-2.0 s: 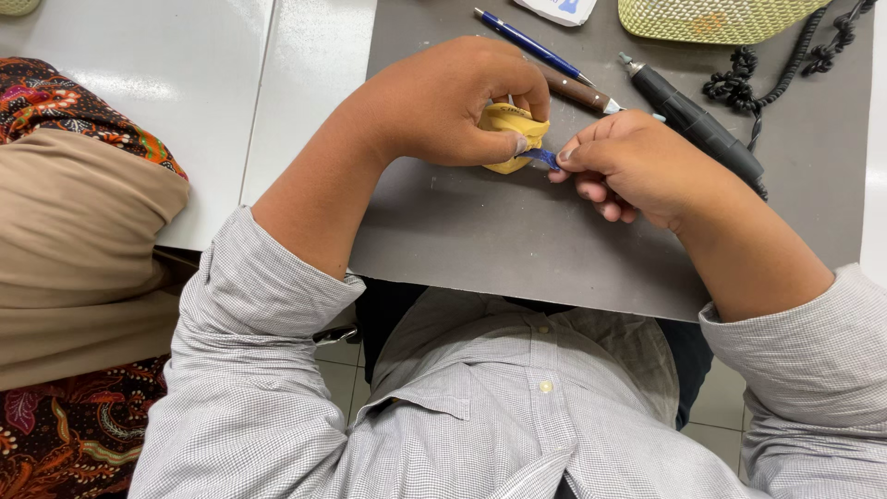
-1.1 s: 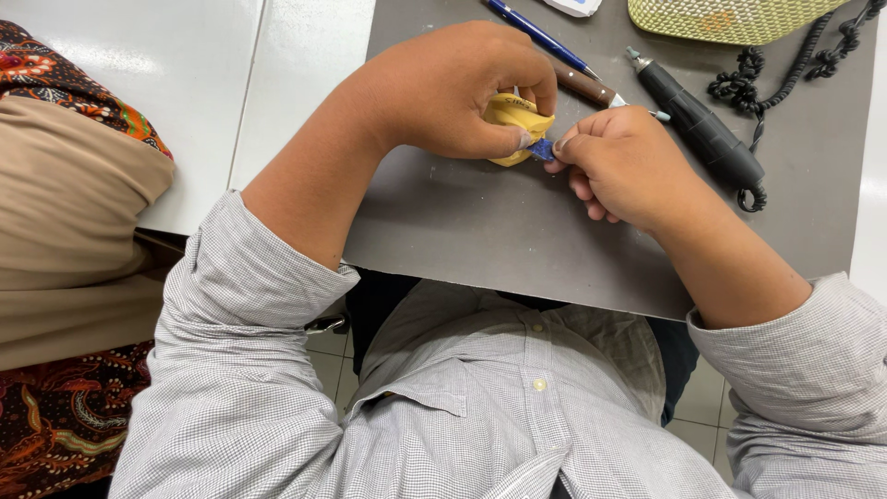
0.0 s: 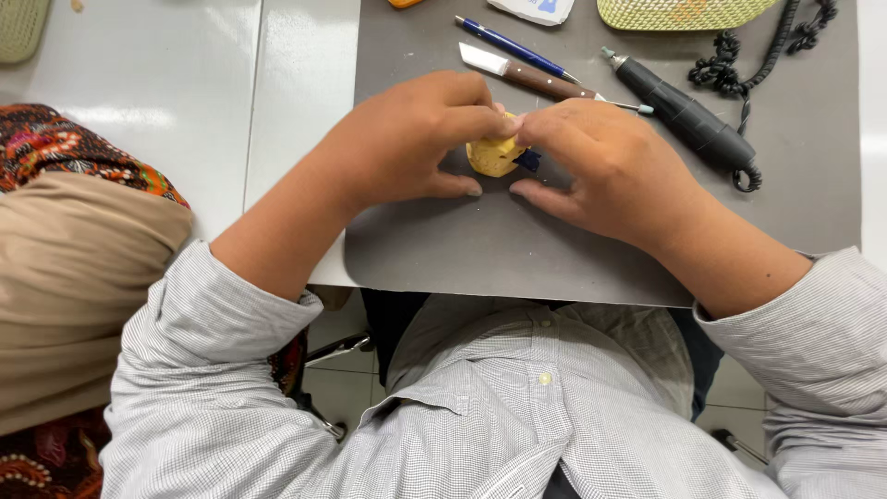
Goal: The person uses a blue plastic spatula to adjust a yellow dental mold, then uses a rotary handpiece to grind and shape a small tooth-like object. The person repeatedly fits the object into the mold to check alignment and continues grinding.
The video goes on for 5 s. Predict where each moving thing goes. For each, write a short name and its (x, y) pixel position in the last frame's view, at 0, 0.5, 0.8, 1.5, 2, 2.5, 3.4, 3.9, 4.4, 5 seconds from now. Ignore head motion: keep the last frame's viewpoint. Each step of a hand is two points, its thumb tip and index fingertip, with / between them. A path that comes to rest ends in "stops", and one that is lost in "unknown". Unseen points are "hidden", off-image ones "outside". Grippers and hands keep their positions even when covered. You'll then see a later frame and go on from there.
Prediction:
yellow upper dental cast with palate: (495, 144) (525, 133) (574, 95) (588, 150) (574, 168) (590, 152) (535, 118) (520, 144) (531, 127) (534, 128)
yellow horseshoe-shaped lower dental cast: (493, 165) (524, 166) (570, 131) (579, 188) (557, 199) (566, 178) (534, 148) (511, 166) (525, 145) (527, 146)
blue articulating paper strip: (528, 161) (553, 153) (572, 161) (620, 181) (599, 202) (596, 180) (575, 119) (536, 160) stops
left hand: (473, 190)/(509, 131) (524, 189)/(531, 110) (591, 166)/(579, 69) (605, 228)/(594, 127) (553, 242)/(585, 149) (540, 167)/(593, 146) (570, 171)/(546, 80) (517, 187)/(513, 142) (523, 160)/(531, 125) (530, 158)/(528, 129)
right hand: (522, 191)/(522, 135) (538, 185)/(547, 113) (568, 147)/(595, 76) (590, 227)/(644, 183) (570, 224)/(634, 182) (561, 198)/(629, 162) (576, 162)/(604, 116) (569, 180)/(571, 149) (554, 186)/(559, 153) (553, 175)/(558, 149)

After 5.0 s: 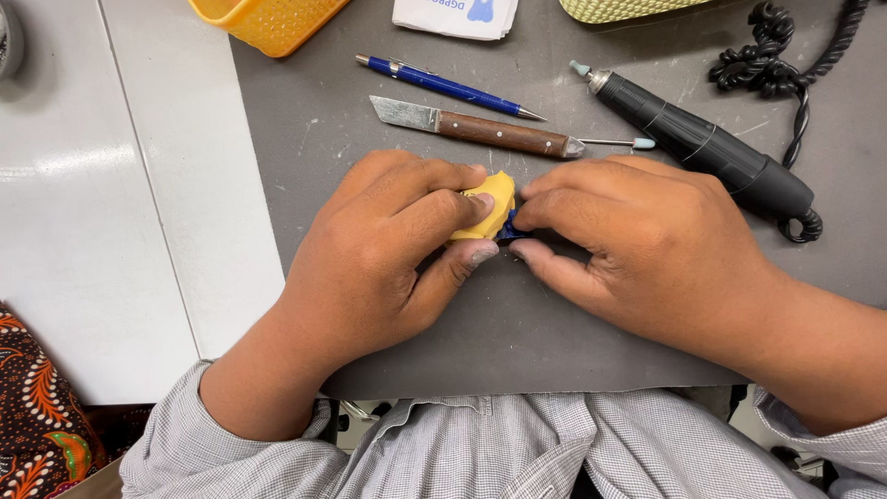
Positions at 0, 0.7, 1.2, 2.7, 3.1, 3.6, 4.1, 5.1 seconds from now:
yellow upper dental cast with palate: (491, 202) (489, 208) (491, 223) (507, 267) (504, 237) (506, 260) (498, 264) (419, 201)
yellow horseshoe-shaped lower dental cast: (485, 234) (483, 243) (482, 260) (509, 315) (500, 284) (502, 308) (511, 313) (552, 190)
blue articulating paper strip: (510, 227) (512, 232) (526, 237) (563, 297) (546, 275) (549, 300) (558, 285) (446, 167)
left hand: (494, 250)/(482, 208) (494, 259)/(478, 221) (474, 297)/(489, 223) (504, 356)/(490, 220) (491, 325)/(489, 200) (496, 343)/(487, 209) (494, 355)/(485, 221) (383, 205)/(398, 162)
right hand: (533, 252)/(534, 219) (523, 256)/(534, 222) (531, 282)/(516, 211) (523, 323)/(543, 228) (500, 316)/(533, 214) (511, 337)/(538, 238) (524, 348)/(516, 229) (587, 225)/(556, 142)

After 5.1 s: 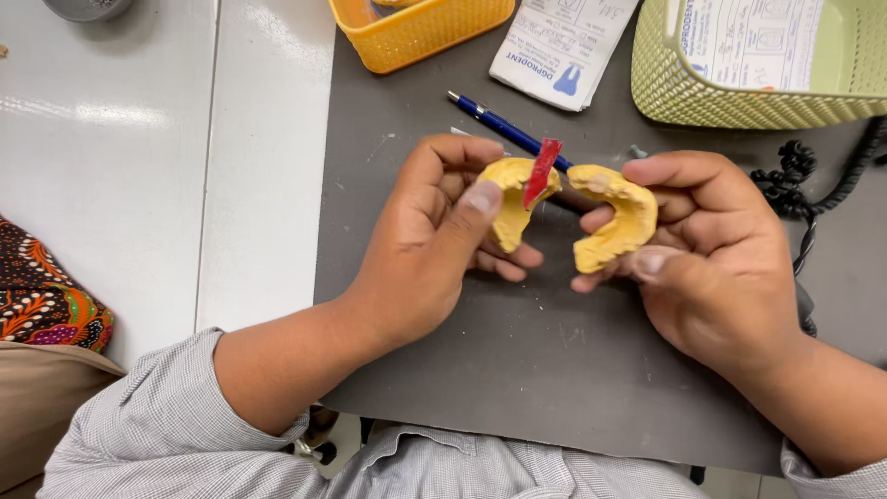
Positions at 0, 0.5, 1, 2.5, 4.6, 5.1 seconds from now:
yellow upper dental cast with palate: (514, 194) (510, 213) (568, 169) stops
yellow horseshoe-shaped lower dental cast: (626, 216) (639, 240) (579, 277) (557, 241) hidden hidden
blue articulating paper strip: (542, 172) (550, 193) (615, 162) stops
small tooth crown: hidden (606, 215) hidden (553, 298) hidden hidden
left hand: (486, 188)/(499, 157) (486, 199)/(491, 180) (536, 272)/(528, 241) (540, 298)/(545, 279) unknown
right hand: (653, 253)/(641, 176) (673, 269)/(634, 196) (604, 306)/(578, 243) (588, 301)/(574, 288) (501, 272)/(525, 252) (540, 271)/(572, 252)

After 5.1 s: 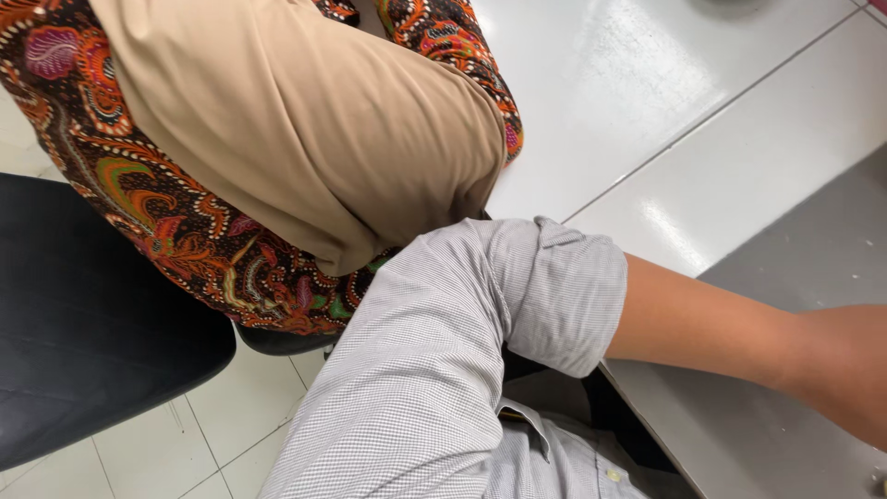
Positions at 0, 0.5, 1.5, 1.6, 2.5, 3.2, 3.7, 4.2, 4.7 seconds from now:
right hand: (754, 383)/(780, 393) (769, 372)/(799, 390) outside outside outside outside (885, 462)/outside (886, 460)/outside (883, 461)/outside

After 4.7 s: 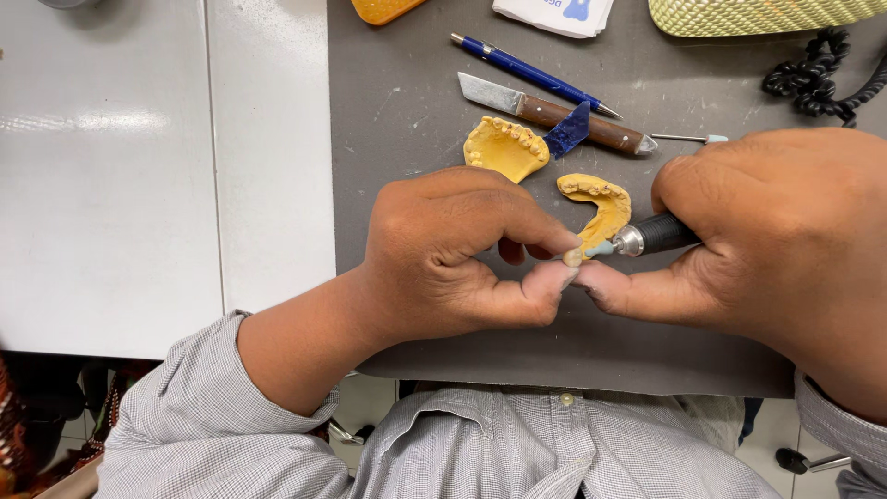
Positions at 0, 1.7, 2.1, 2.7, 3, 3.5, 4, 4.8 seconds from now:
small tooth crown: (572, 258) hidden hidden (562, 264) (554, 278) stops
black rotary handpiece: (664, 233) hidden hidden (655, 235) (644, 251) (644, 253) (640, 258) (635, 259)
left hand: (567, 258)/(558, 244) outside (366, 161)/(351, 122) (555, 271)/(551, 248) (550, 285)/(545, 262) (548, 281)/(545, 260) (545, 285)/(537, 264) (543, 282)/(534, 265)

